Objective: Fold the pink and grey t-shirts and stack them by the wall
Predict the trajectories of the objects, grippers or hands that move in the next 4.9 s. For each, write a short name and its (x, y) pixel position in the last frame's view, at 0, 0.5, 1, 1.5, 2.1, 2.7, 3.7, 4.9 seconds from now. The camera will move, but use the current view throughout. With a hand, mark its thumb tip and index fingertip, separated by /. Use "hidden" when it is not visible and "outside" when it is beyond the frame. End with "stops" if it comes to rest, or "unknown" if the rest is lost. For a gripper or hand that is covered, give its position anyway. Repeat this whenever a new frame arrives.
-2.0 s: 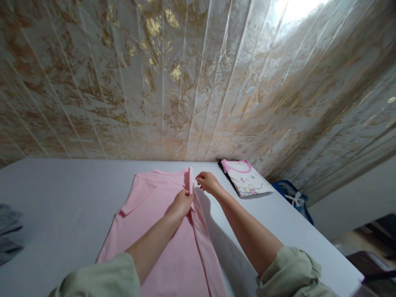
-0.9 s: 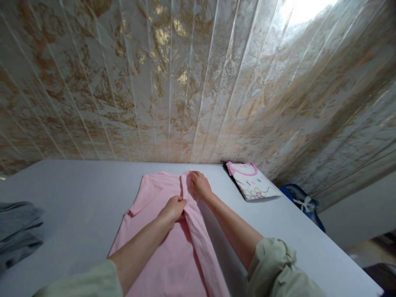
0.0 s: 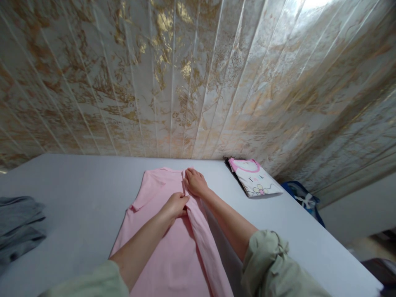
pink t-shirt: (170, 223) (169, 230) (166, 244) (165, 256) (161, 260) (159, 261) (162, 255) (164, 242)
left hand: (192, 196)/(190, 197) (194, 195)/(189, 191) (198, 212)/(196, 214) (211, 243)/(209, 250) outside outside (183, 279)/(186, 283) (191, 225)/(191, 210)
right hand: (186, 177)/(186, 170) (194, 178)/(193, 172) outside outside outside outside (189, 241)/(185, 221) (196, 223)/(190, 208)

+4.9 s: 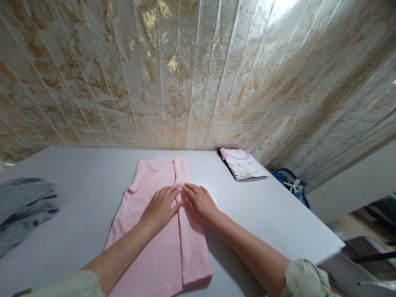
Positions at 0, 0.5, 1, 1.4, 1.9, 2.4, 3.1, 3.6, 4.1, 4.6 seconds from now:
pink t-shirt: (158, 216) (159, 217) (157, 218) (157, 224) (157, 223) (155, 222) (154, 227) (154, 218) (163, 216) (176, 215)
left hand: (181, 201)/(182, 191) (180, 202)/(181, 193) (176, 195)/(177, 197) (187, 210)/(188, 213) (189, 251)/(193, 259) (188, 252)/(192, 227) (117, 218)/(110, 224) (129, 217)/(127, 218) (143, 225)/(147, 212) (170, 231)/(177, 213)
right hand: (186, 200)/(181, 189) (177, 174)/(177, 167) (190, 223)/(184, 207) (201, 238)/(190, 232) (208, 253)/(198, 251) (199, 230)/(189, 220) (154, 195)/(152, 192) (123, 185)/(139, 177) (154, 174)/(156, 174) (169, 174)/(170, 172)

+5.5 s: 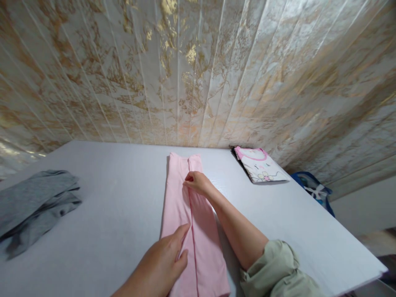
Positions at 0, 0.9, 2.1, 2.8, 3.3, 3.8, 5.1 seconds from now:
left hand: (182, 249)/(189, 224) (176, 220)/(172, 200) outside/(193, 289) outside (186, 275)/(186, 241) (180, 261)/(176, 231) (183, 181)/(180, 169)
right hand: (185, 183)/(185, 183) (190, 184)/(187, 184) outside/(195, 286) outside (200, 263)/(187, 254) (193, 211)/(192, 212) (185, 178)/(188, 168)

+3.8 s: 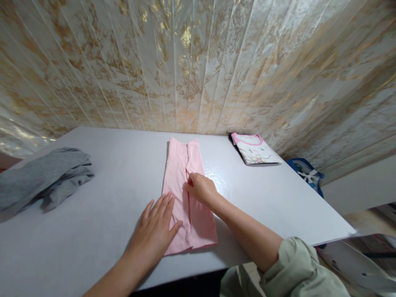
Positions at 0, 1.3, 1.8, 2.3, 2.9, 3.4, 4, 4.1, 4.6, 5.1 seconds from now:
pink t-shirt: (186, 195) (185, 188) (183, 179) stops
left hand: (178, 220)/(174, 199) (181, 161)/(179, 152) (182, 171)/(183, 162) (180, 169)/(184, 168) (183, 161)/(186, 162) (182, 163)/(184, 162) (186, 163)/(187, 163) (184, 163)/(185, 163) (182, 161)/(184, 163) (180, 168)/(185, 170)
right hand: (189, 184)/(189, 185) (183, 160)/(185, 151) (189, 162)/(185, 157) (192, 163)/(188, 163) (192, 163)/(188, 159) (192, 162)/(188, 159) (194, 161)/(192, 161) (197, 161)/(194, 161) (196, 160)/(193, 157) (197, 161)/(193, 157)

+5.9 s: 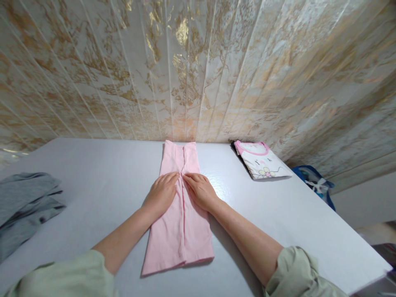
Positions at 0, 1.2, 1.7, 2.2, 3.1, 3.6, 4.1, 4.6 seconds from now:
left hand: (174, 186)/(182, 177) (178, 175)/(181, 175) (179, 182)/(183, 179) (176, 191)/(182, 193) (180, 194)/(185, 196) (180, 193)/(182, 196) (185, 193)/(184, 192) (177, 189)/(180, 189)
right hand: (187, 184)/(180, 178) (190, 185)/(192, 171) (188, 187)/(193, 171) (188, 186)/(193, 171) (190, 185)/(193, 171) (190, 185)/(193, 171) (190, 185)/(192, 171) (190, 184)/(186, 181)

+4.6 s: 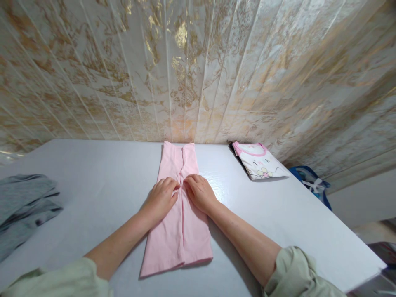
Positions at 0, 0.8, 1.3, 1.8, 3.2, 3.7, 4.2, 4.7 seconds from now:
left hand: (176, 191)/(179, 191) (179, 198)/(185, 194) (181, 216)/(189, 216) (182, 260)/(185, 252) (179, 236)/(181, 218) (183, 202)/(180, 185) (179, 222)/(176, 197) (173, 237)/(173, 208)
right hand: (189, 185)/(185, 182) (186, 187)/(181, 182) (190, 195)/(183, 192) (194, 266)/(192, 255) (186, 219)/(176, 209) (180, 185)/(179, 174) (177, 192)/(178, 174) (176, 193)/(178, 175)

